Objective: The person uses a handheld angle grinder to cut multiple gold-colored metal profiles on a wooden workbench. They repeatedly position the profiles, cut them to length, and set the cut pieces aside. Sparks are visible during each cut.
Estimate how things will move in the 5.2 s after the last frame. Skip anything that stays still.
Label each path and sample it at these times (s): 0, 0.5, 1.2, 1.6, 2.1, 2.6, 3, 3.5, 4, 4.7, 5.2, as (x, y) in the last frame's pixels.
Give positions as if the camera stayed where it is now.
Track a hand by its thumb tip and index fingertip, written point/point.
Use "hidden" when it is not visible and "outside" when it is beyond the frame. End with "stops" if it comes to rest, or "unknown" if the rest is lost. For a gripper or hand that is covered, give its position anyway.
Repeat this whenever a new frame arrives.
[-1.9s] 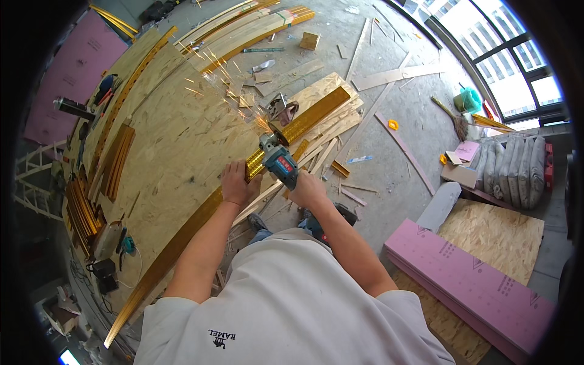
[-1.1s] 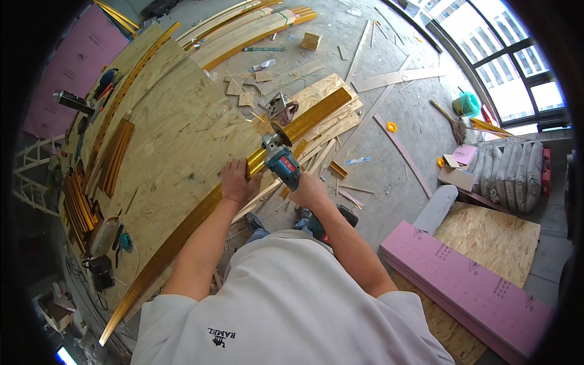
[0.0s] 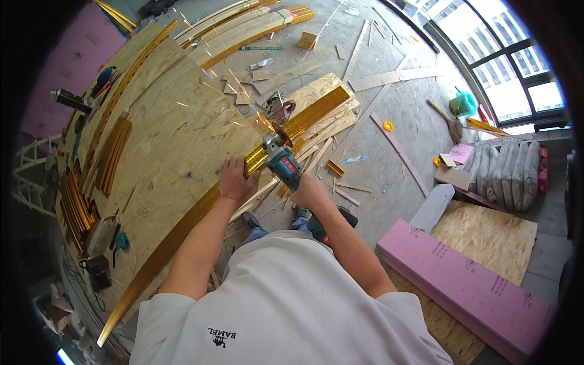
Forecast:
teal cordless angle grinder: (287, 168) (285, 167) (283, 164) (283, 163) (285, 165) (287, 164) (287, 165) (342, 161) (364, 219) (315, 165) (275, 166)
right hand: (297, 194)/(303, 187) (296, 193)/(301, 185) (297, 189)/(299, 183) (296, 189)/(299, 183) (296, 190)/(300, 184) (296, 190)/(302, 184) (297, 191)/(303, 185) (334, 185)/(340, 176) (356, 233)/(360, 232) (320, 189)/(328, 178) (287, 187)/(294, 176)

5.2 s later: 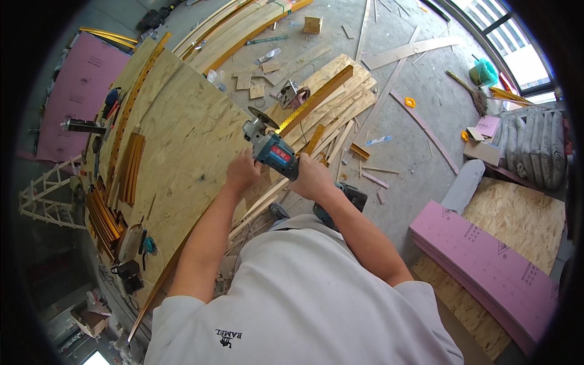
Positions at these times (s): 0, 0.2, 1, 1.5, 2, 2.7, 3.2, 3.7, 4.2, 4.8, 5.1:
long gold metal profile: (228, 184) (230, 180) (230, 196) (226, 190) (228, 180) (227, 171) (229, 171) (220, 183) stops
left hand: (260, 163)/(251, 155) (261, 160)/(250, 154) (265, 168)/(257, 160) (258, 169)/(250, 151) (252, 163)/(249, 149) (251, 157)/(241, 149) (252, 160)/(244, 148) (258, 160)/(245, 142) (260, 161)/(249, 144) stops
right hand: (296, 180)/(303, 168) (299, 180)/(306, 167) (301, 183)/(309, 170) (297, 188)/(303, 174) (298, 190)/(305, 176) (301, 193)/(309, 179) (299, 185)/(305, 173) (292, 175)/(301, 164) stops

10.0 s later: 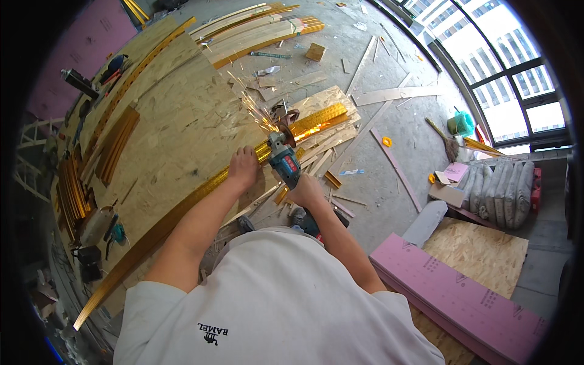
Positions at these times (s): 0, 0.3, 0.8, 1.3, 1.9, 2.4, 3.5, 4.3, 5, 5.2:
teal cordless angle grinder: (287, 167) (288, 168) (335, 165) (345, 206) (355, 218) (363, 224) (351, 234) (352, 222) stops
long gold metal profile: (220, 178) (220, 178) (212, 181) (207, 183) (210, 179) (204, 146) (204, 201) (179, 228) (179, 219) (174, 219)
left hand: (257, 166)/(252, 155) (257, 166)/(252, 153) (257, 168)/(249, 153) (251, 170)/(244, 152) (242, 158)/(234, 145) (236, 141)/(227, 125) (266, 172)/(260, 160) (187, 237)/(173, 217) (172, 235)/(170, 226) (169, 230)/(169, 220)
right hand: (293, 194)/(300, 186) (292, 196)/(301, 186) (327, 184)/(332, 182) (340, 222)/(344, 220) (348, 232)/(351, 233) (355, 238)/(357, 240) (342, 251)/(346, 251) (339, 248)/(347, 249) (336, 251)/(345, 254) (337, 253)/(346, 254)

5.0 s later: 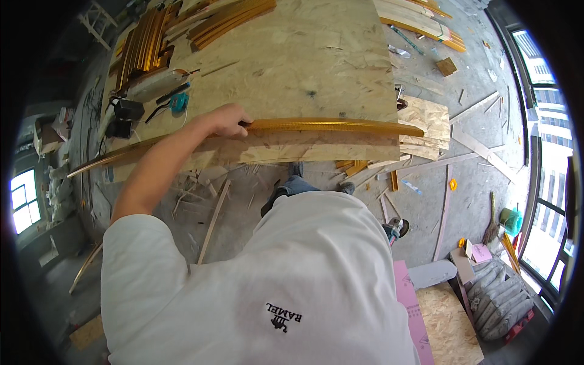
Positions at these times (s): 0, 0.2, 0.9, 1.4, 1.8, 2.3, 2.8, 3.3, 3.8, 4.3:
teal cordless angle grinder: (391, 233) (394, 232) (388, 230) (378, 244) (369, 253) (370, 253) (400, 233) (427, 184) (408, 147) (392, 137)
long gold metal profile: (260, 125) (256, 123) (271, 123) (335, 122) (342, 113) (346, 111) (346, 112) (328, 116) (333, 117) (333, 113)
left hand: (244, 136)/(245, 127) (243, 129)/(249, 120) (246, 134)/(252, 127) (333, 129)/(333, 124) (338, 108)/(337, 105) (338, 103)/(343, 98) (364, 126)/(364, 107) (368, 131)/(371, 110) (377, 133)/(383, 113) (370, 130)/(371, 114)
right hand: (368, 247)/(372, 253) (368, 248)/(372, 254) (365, 249)/(369, 255) (361, 253)/(363, 260) (350, 259)/(352, 266) (353, 256)/(352, 263) (386, 240)/(387, 241) (414, 196)/(424, 192) (395, 163)/(408, 165) (386, 160)/(393, 158)

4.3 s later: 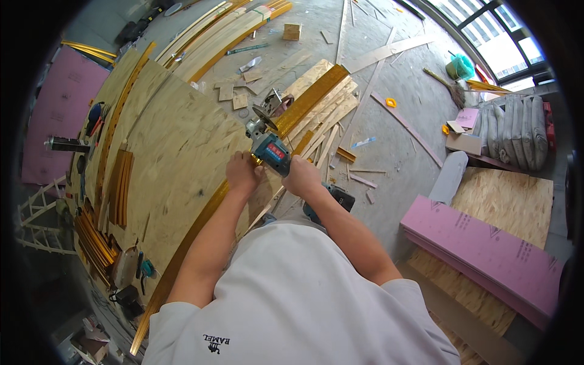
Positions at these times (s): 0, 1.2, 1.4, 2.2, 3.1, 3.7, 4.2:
teal cordless angle grinder: (276, 156) (278, 156) (279, 156) (279, 156) (292, 165) (262, 156) (276, 156)
right hand: (289, 176)/(295, 167) (293, 178)/(298, 171) (293, 178)/(298, 171) (294, 179)/(299, 171) (301, 187)/(308, 177) (279, 176)/(283, 167) (291, 176)/(297, 168)

